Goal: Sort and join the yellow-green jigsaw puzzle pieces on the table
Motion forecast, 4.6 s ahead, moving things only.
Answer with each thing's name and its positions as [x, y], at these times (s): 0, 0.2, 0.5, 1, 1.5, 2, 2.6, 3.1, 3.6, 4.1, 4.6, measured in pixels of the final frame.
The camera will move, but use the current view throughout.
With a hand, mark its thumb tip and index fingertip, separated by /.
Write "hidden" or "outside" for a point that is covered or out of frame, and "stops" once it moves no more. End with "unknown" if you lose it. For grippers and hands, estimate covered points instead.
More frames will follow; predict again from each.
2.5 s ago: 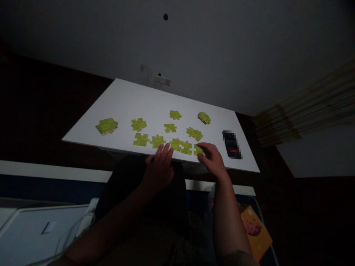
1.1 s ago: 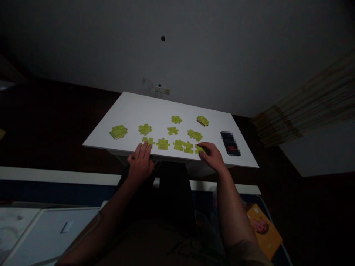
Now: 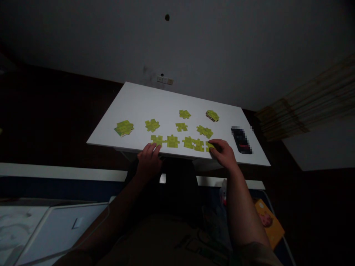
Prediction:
right hand: [211, 149]/[209, 143] [211, 148]/[209, 143] [213, 149]/[209, 142] [215, 152]/[211, 141] [208, 151]/[210, 139] [210, 151]/[210, 141] [207, 151]/[209, 139] [207, 148]/[211, 136] [209, 147]/[208, 141] [208, 145]/[208, 140] [216, 140]/[213, 138]

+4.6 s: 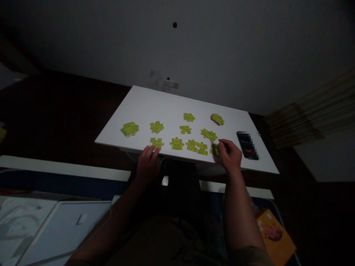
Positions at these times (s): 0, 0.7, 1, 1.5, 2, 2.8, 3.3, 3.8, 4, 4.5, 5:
right hand: [220, 143]/[217, 142] [216, 146]/[214, 146] [215, 146]/[214, 146] [215, 146]/[214, 146] [216, 146]/[214, 146] [215, 147]/[214, 146] [216, 146]/[213, 146] [215, 147]/[213, 146] [215, 147]/[213, 146] [215, 147]/[213, 146] [190, 149]/[194, 138]

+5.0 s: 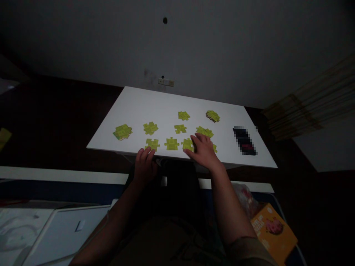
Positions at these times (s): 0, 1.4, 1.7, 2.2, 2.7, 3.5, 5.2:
yellow-green jigsaw piece: [187, 145] [190, 142] [190, 141] [186, 143] [186, 143] [182, 128] hidden
right hand: [186, 149]/[190, 137] [193, 144]/[195, 140] [193, 144]/[195, 140] [191, 144]/[193, 145] [192, 145]/[193, 144] [188, 129]/[188, 128] [224, 136]/[220, 135]

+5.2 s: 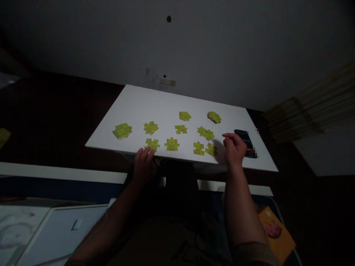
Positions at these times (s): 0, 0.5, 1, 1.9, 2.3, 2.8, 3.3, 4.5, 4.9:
right hand: [225, 139]/[221, 137] [215, 144]/[211, 143] stops

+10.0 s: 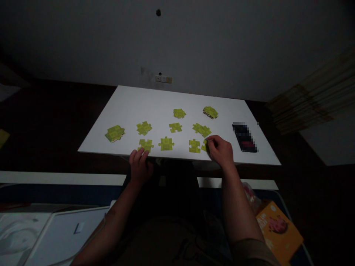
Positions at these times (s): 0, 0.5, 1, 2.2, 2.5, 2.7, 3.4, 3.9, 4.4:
right hand: [210, 141]/[207, 140] [210, 141]/[207, 140] [210, 141]/[207, 140] [210, 141]/[207, 140] [210, 140]/[207, 140] [210, 141]/[207, 140] [202, 142]/[199, 140] [170, 151]/[171, 141] [168, 150]/[169, 140]

